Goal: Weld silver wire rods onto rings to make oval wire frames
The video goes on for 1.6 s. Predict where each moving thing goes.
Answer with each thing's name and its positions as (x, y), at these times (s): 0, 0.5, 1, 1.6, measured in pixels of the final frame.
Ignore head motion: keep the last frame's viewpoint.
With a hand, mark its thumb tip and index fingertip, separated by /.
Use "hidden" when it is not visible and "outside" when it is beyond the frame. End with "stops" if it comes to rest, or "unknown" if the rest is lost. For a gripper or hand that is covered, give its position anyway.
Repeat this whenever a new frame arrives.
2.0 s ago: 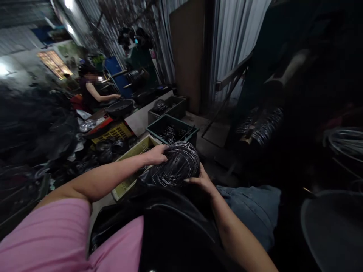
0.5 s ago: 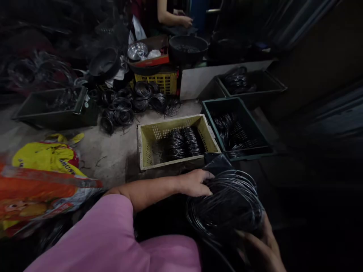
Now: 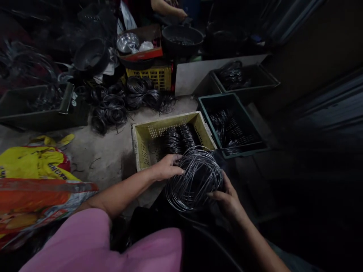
bundle of silver oval wire frames: (193, 178) (193, 179) (198, 186) (202, 192)
left hand: (184, 173)/(189, 165) (184, 175)/(187, 164) (191, 181)/(195, 169) (192, 187)/(197, 174)
right hand: (210, 190)/(219, 167) (209, 195)/(214, 166) (215, 204)/(216, 173) (219, 208)/(220, 177)

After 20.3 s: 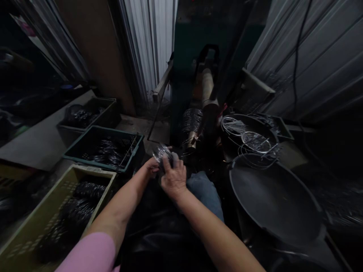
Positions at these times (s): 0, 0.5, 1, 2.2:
bundle of silver oval wire frames: (163, 159) (142, 195) (123, 206) (111, 205)
left hand: (170, 158)/(174, 151) (129, 199)/(137, 179) (116, 212)/(125, 174) (93, 199)/(103, 188)
right hand: (167, 174)/(166, 153) (143, 199)/(158, 174) (136, 204)/(140, 178) (115, 227)/(133, 191)

